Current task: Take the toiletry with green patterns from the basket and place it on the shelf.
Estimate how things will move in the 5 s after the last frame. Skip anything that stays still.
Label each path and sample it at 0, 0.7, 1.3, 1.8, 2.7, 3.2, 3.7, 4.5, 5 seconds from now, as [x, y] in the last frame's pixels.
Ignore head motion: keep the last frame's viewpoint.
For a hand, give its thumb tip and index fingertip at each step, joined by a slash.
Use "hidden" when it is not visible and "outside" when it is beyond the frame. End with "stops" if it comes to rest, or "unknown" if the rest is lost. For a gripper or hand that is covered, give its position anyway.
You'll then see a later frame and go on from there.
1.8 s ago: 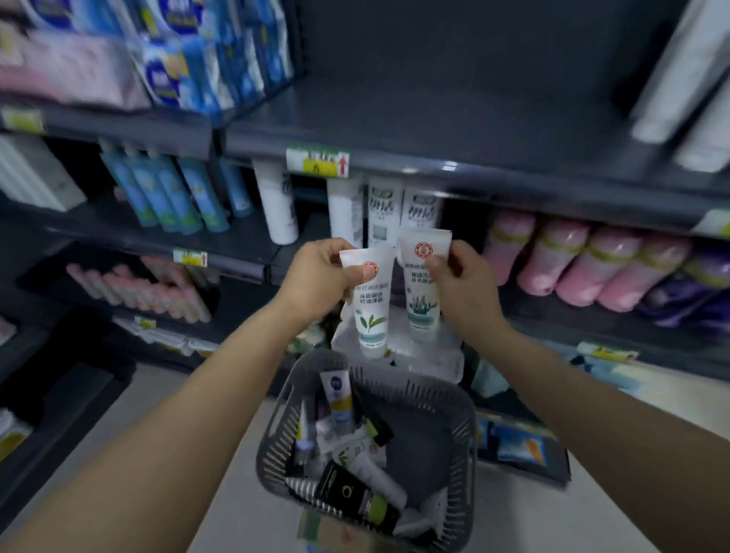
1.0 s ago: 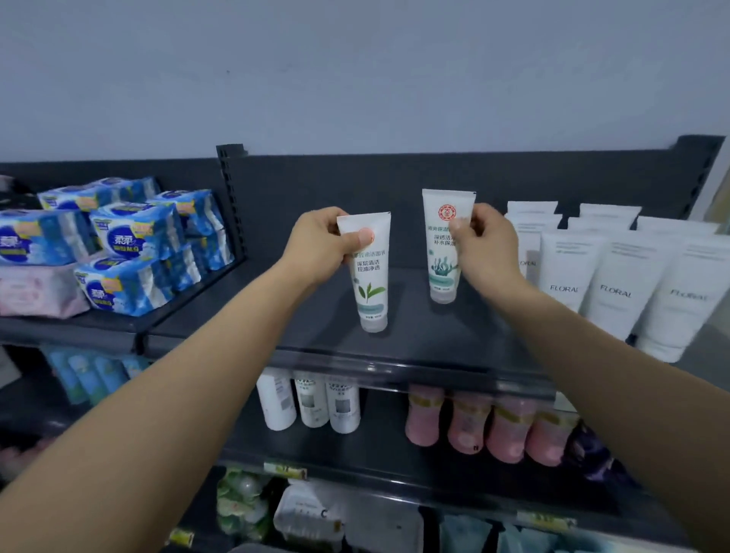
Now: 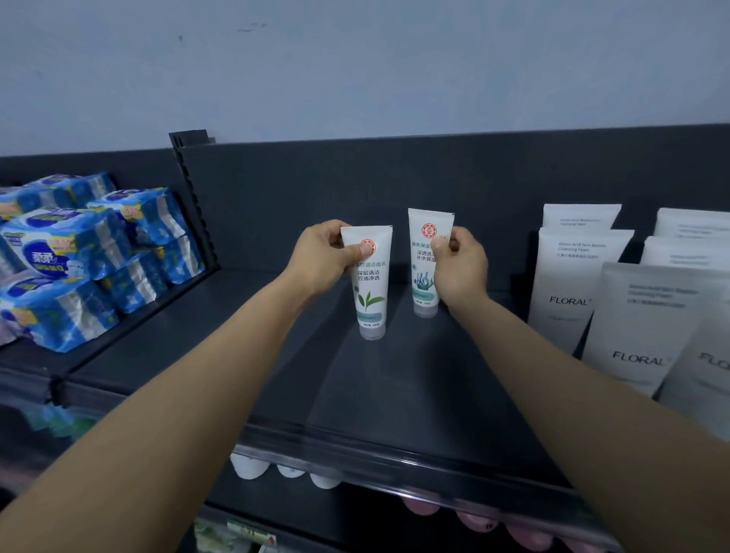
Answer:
white tube with green leaf print: [370, 282] [368, 257] stops
white tube with blue logo: outside outside outside outside outside outside outside [324, 396] [375, 361]
white tube with blue logo: outside outside outside outside outside outside outside [454, 381] [470, 328]
left hand: [370, 247]/[363, 244] [314, 307]/[311, 300] outside outside outside outside outside [327, 311]/[318, 324] [380, 299]/[386, 300]
right hand: [439, 240]/[434, 243] [394, 323]/[390, 297] outside outside outside outside outside [506, 287]/[494, 296] [504, 268]/[491, 275]

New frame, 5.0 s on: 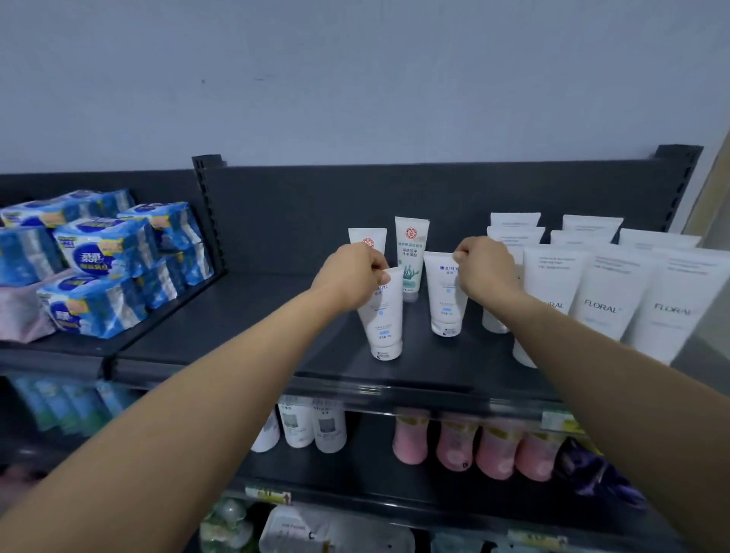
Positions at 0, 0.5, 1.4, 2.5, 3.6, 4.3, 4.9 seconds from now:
white tube with blue logo: [383, 315] [395, 314] [393, 301] stops
white tube with blue logo: [445, 293] [439, 271] stops
left hand: [384, 274]/[387, 276] [401, 275]/[400, 275] [355, 339]/[354, 326] outside outside outside outside
right hand: [465, 253]/[457, 260] [472, 245]/[466, 236] [415, 364]/[424, 353] outside outside outside outside

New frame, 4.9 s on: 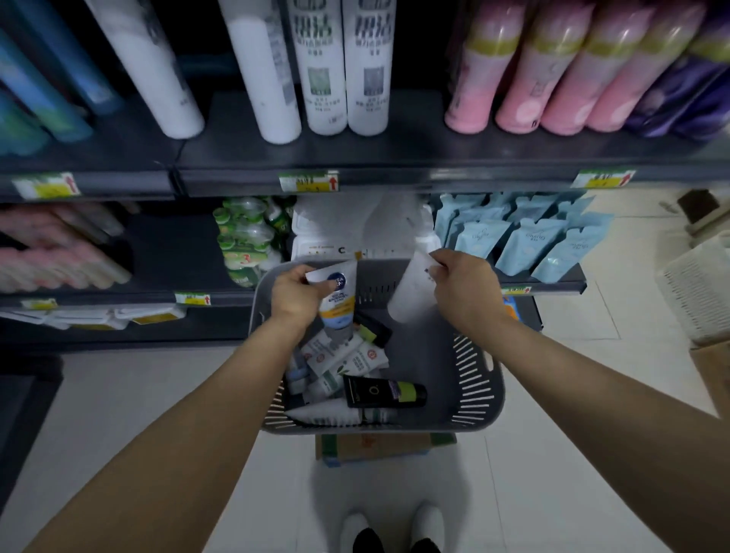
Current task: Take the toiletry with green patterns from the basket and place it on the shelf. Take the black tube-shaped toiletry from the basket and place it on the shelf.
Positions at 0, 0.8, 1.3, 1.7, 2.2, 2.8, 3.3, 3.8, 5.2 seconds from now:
white tube with blue logo: [414, 288] outside outside outside outside outside stops
Nivea tube with yellow band: [335, 296] hidden hidden outside outside outside outside outside outside
black and lime tube with red label: [372, 330] [372, 330] [372, 330] [372, 330] [372, 330] [372, 330] [372, 330] [372, 330] [360, 318]

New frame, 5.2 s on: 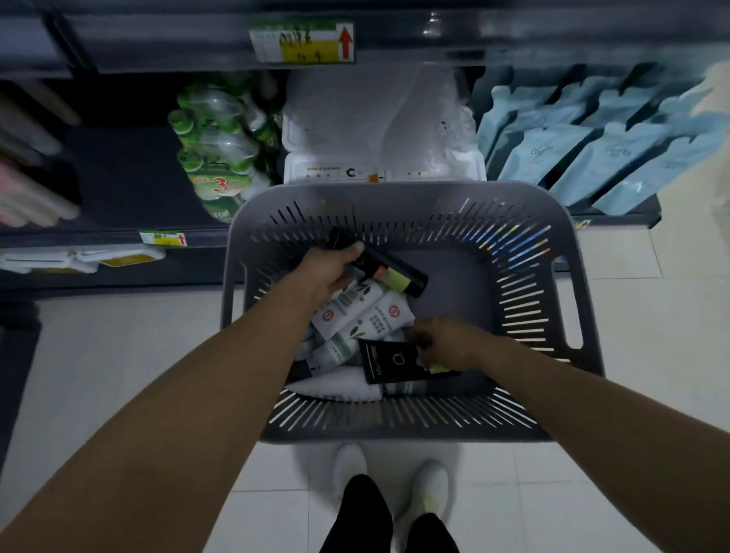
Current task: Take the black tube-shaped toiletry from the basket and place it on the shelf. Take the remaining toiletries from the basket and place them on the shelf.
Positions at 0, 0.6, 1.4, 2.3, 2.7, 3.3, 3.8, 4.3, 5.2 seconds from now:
black and lime tube with red label: [380, 266] [396, 260] outside hidden hidden hidden hidden hidden hidden
black and lime tube with purple label: [401, 360] [424, 361] hidden hidden hidden hidden hidden hidden hidden
left hand: [363, 247]/[356, 256] [378, 256]/[369, 252] outside unknown

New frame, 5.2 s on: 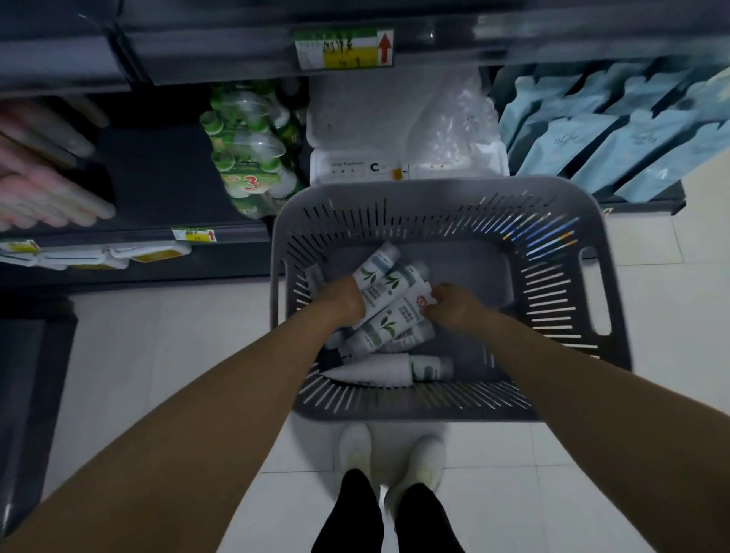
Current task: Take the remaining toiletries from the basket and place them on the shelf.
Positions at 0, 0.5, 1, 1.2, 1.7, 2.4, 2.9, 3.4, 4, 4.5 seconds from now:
white tube with green leaf print: [388, 290] [391, 293] [396, 261] [425, 203] hidden hidden hidden hidden hidden hidden
white tube with green leaf print: [389, 323] [395, 323] [458, 265] [530, 199] hidden hidden hidden hidden hidden hidden
left hand: [362, 303]/[352, 299] [381, 316]/[358, 301] [391, 244]/[374, 250] [436, 163]/[413, 159] unknown
right hand: [421, 302]/[431, 296] [426, 307]/[440, 310] [500, 236]/[489, 223] [643, 120]/[601, 108] unknown

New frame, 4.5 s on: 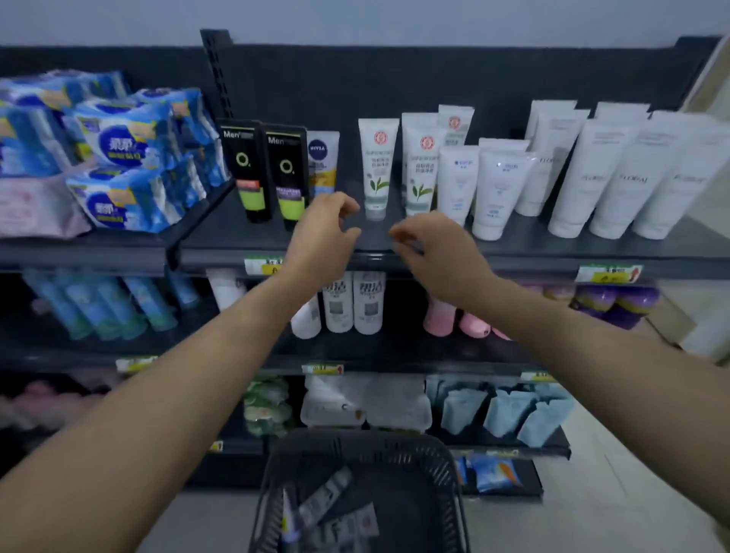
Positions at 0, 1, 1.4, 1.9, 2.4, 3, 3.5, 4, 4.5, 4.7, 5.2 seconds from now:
white tube with green leaf print: [324, 496] [324, 496] [324, 496] [328, 497] [332, 492] [330, 481] [336, 423] [339, 326] [347, 249] [348, 240] [354, 244]
white tube with green leaf print: [346, 527] [346, 527] [340, 532] [341, 531] [344, 526] [373, 490] [381, 412] [430, 284] [473, 173] [451, 166] [430, 181]
left hand: [357, 223]/[356, 207] [302, 539]/[306, 529] outside/[304, 552] [310, 509]/[311, 498] [331, 498]/[326, 484] [330, 481]/[326, 469] [348, 416]/[345, 395] [364, 321]/[351, 301] [372, 257]/[369, 233] [374, 242]/[356, 228] [370, 254]/[356, 222]
right hand: [399, 240]/[395, 236] [353, 514]/[366, 528] [362, 523]/[369, 518] [364, 523]/[370, 519] [363, 518]/[368, 511] [378, 469]/[381, 477] [398, 382]/[396, 392] [460, 226]/[455, 230] [508, 103]/[502, 101] [474, 104]/[466, 109] [439, 130]/[431, 131]

